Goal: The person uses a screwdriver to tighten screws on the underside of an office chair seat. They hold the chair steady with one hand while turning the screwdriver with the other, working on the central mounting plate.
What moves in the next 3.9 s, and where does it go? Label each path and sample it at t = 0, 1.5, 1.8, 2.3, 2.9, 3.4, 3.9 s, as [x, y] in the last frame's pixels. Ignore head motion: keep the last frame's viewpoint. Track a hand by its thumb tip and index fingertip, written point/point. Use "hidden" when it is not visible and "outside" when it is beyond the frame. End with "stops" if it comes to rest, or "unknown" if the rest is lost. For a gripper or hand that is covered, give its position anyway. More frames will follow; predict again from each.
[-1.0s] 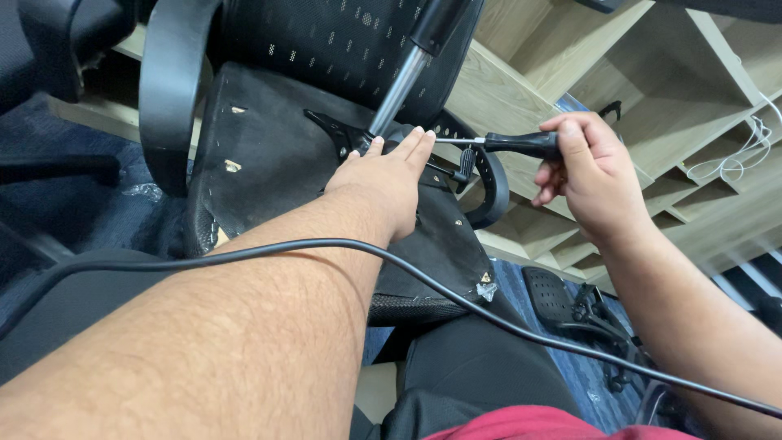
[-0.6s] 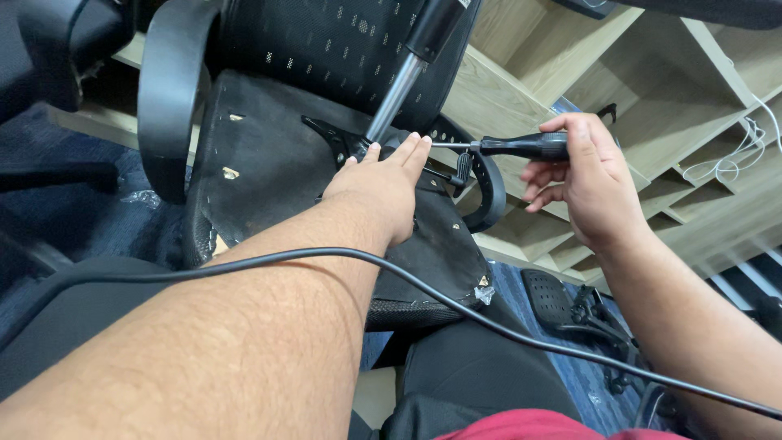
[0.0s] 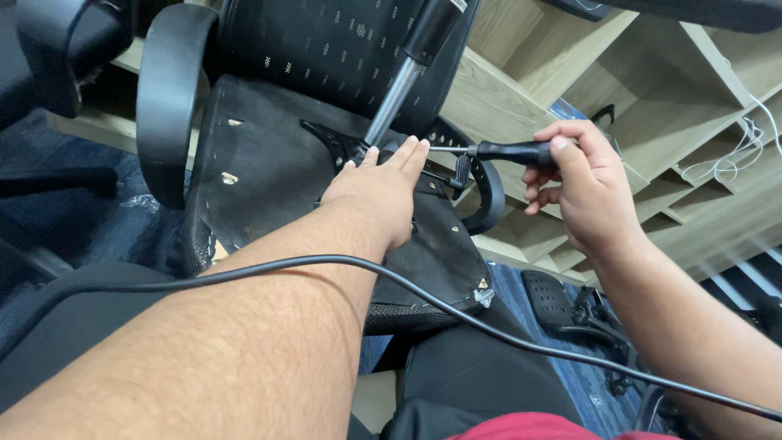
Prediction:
black-handled screwdriver: [495, 150] [501, 147] [538, 111] [522, 137] [465, 183] [491, 158] [536, 144]
left hand: [391, 220]/[425, 141] [388, 218]/[425, 139] [386, 209]/[438, 114] [362, 234]/[377, 158] [379, 272]/[387, 211] [399, 275]/[397, 224] [413, 279]/[399, 236]
right hand: [557, 143]/[541, 137] [552, 155]/[557, 128] [609, 115]/[611, 106] [575, 142]/[555, 153] [510, 172]/[507, 170] [545, 147]/[539, 136] [601, 132]/[612, 121]

